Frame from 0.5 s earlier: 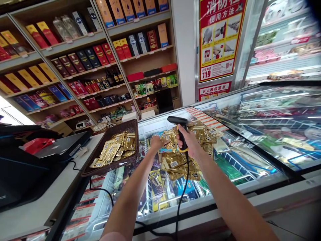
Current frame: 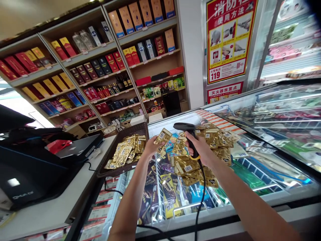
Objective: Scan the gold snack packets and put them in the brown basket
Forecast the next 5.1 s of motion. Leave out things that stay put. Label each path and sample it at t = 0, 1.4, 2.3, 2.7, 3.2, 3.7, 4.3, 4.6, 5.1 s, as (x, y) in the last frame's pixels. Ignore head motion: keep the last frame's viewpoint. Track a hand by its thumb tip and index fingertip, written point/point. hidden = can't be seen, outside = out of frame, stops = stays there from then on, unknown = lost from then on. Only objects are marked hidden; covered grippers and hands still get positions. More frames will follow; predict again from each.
black handheld barcode scanner: (190, 133) (176, 141) (177, 143) (178, 141) (187, 134) (187, 133) (182, 137) (181, 137) (178, 139)
gold snack packet: (163, 139) (151, 137) (132, 140) (135, 140) hidden hidden hidden hidden hidden
gold snack packet: hidden hidden hidden hidden (177, 146) (175, 144) (154, 137) stops
left hand: (165, 142)/(162, 140) (154, 143)/(152, 140) (136, 143)/(134, 143) (138, 136)/(134, 134) (179, 146)/(174, 144) (173, 150)/(171, 144) (154, 143)/(151, 140) stops
right hand: (185, 133)/(187, 140) (173, 147)/(178, 152) (173, 149)/(178, 153) (175, 146)/(180, 151) (184, 135)/(188, 142) (184, 134)/(186, 141) (178, 142)/(181, 147) (177, 142)/(182, 148) (175, 145)/(179, 150)

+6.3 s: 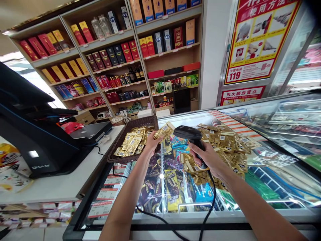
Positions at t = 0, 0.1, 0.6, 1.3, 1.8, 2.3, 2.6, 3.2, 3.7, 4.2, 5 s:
black handheld barcode scanner: (193, 137) (192, 137) (192, 137) (201, 133) (203, 132) (197, 134) (190, 139) (186, 143) (185, 143) (185, 143) (202, 134)
gold snack packet: hidden hidden hidden hidden (189, 154) (160, 128) (154, 129) (157, 129) (157, 129) (156, 130) hidden
left hand: (165, 137)/(161, 134) (165, 137)/(161, 134) (161, 135)/(157, 133) (171, 139)/(171, 137) (189, 160)/(187, 151) (158, 130)/(154, 128) (152, 132)/(149, 129) (154, 132)/(151, 130) (154, 132)/(151, 131) (154, 132)/(151, 131) (157, 132)/(153, 127)
right hand: (188, 145)/(190, 148) (188, 144)/(190, 147) (187, 144)/(192, 149) (197, 135)/(197, 140) (199, 134)/(200, 140) (192, 139)/(195, 145) (186, 145)/(191, 151) (182, 151)/(185, 154) (181, 152)/(185, 154) (181, 151)/(186, 155) (197, 136)/(199, 142)

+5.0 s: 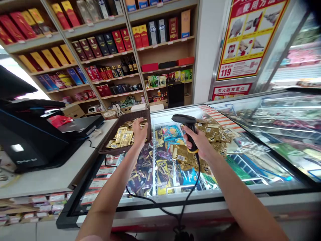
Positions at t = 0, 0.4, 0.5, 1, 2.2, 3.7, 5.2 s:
black handheld barcode scanner: (188, 125) (194, 123) (194, 123) (186, 126) (174, 134) (193, 123) (174, 133)
gold snack packet: hidden (183, 152) (181, 152) (159, 126) (153, 126) hidden hidden
gold snack packet: hidden hidden hidden hidden hidden (182, 144) (147, 122)
left hand: (148, 125)/(144, 120) (185, 157)/(180, 149) (182, 155)/(176, 149) (156, 126)/(155, 127) (151, 125)/(149, 128) (183, 150)/(182, 141) (146, 120)/(144, 124)
right hand: (183, 127)/(185, 133) (189, 123)/(191, 130) (189, 123)/(191, 130) (181, 129)/(184, 136) (171, 141)/(176, 145) (190, 123)/(190, 130) (170, 142)/(175, 144)

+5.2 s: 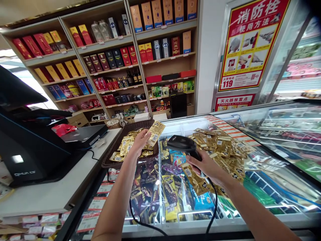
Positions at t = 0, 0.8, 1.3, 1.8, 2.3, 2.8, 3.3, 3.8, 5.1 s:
black handheld barcode scanner: (186, 146) (185, 146) (186, 146) (198, 138) (203, 136) (198, 138) (185, 144) (184, 146) (224, 130)
gold snack packet: (155, 133) (161, 134) (154, 132) hidden hidden hidden hidden hidden hidden
gold snack packet: hidden hidden hidden hidden (194, 172) (173, 142) (156, 133) (158, 133) hidden
left hand: (154, 131)/(152, 134) (159, 133)/(158, 136) (152, 133)/(151, 135) (162, 137)/(162, 134) (198, 182)/(195, 166) (169, 141)/(167, 141) (153, 133)/(151, 133) (155, 133)/(154, 133) (141, 131)/(137, 128)
right hand: (183, 156)/(187, 158) (182, 156)/(187, 159) (183, 155)/(187, 158) (195, 143)/(197, 148) (199, 139)/(199, 145) (194, 142)/(197, 148) (183, 153)/(187, 158) (181, 156)/(186, 161) (218, 128)/(219, 135)

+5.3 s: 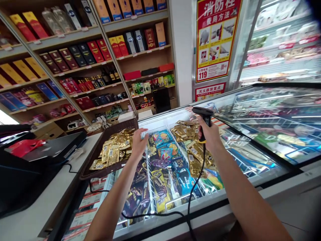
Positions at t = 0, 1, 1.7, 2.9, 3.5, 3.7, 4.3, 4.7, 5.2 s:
black handheld barcode scanner: (205, 116) (208, 115) (193, 123) (176, 130) (164, 141) (164, 141) (172, 134) (197, 119) (196, 120)
gold snack packet: hidden (188, 127) (165, 140) (151, 134) (138, 139) (139, 140) (119, 133) hidden hidden
left hand: (148, 133)/(148, 130) (191, 128)/(187, 126) (170, 148)/(162, 139) (154, 140)/(149, 138) (139, 145)/(133, 143) (140, 146)/(135, 144) (117, 130)/(117, 129) (152, 128)/(150, 125) (182, 131)/(175, 126)
right hand: (198, 116)/(202, 124) (203, 112)/(203, 122) (188, 122)/(190, 129) (172, 136)/(176, 141) (162, 152)/(166, 153) (162, 151)/(166, 153) (169, 141)/(172, 144) (193, 119)/(192, 126) (192, 118)/(193, 127)

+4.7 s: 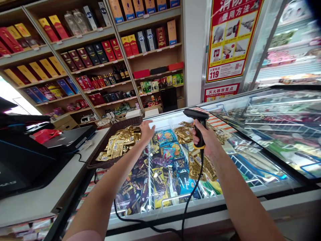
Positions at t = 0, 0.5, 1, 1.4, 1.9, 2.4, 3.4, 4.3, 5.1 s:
black handheld barcode scanner: (199, 120) (198, 121) (190, 125) (177, 131) (171, 133) (167, 138) (168, 139) (220, 115) (200, 119)
gold snack packet: hidden (183, 130) (153, 128) (135, 126) (139, 124) (145, 126) (123, 131) hidden hidden
gold snack packet: hidden hidden hidden hidden hidden hidden hidden (189, 134) (171, 132)
left hand: (155, 126)/(153, 123) (185, 132)/(178, 126) (154, 127)/(152, 126) (139, 127)/(136, 124) (139, 123)/(138, 125) (142, 123)/(142, 128) (117, 129)/(118, 132) (190, 134)/(189, 135) (169, 128)/(166, 130)
right hand: (194, 120)/(194, 127) (193, 119)/(195, 128) (184, 125)/(188, 134) (171, 136)/(177, 142) (167, 140)/(171, 144) (163, 146)/(167, 148) (163, 147)/(169, 150) (213, 114)/(214, 123) (193, 120)/(196, 129)

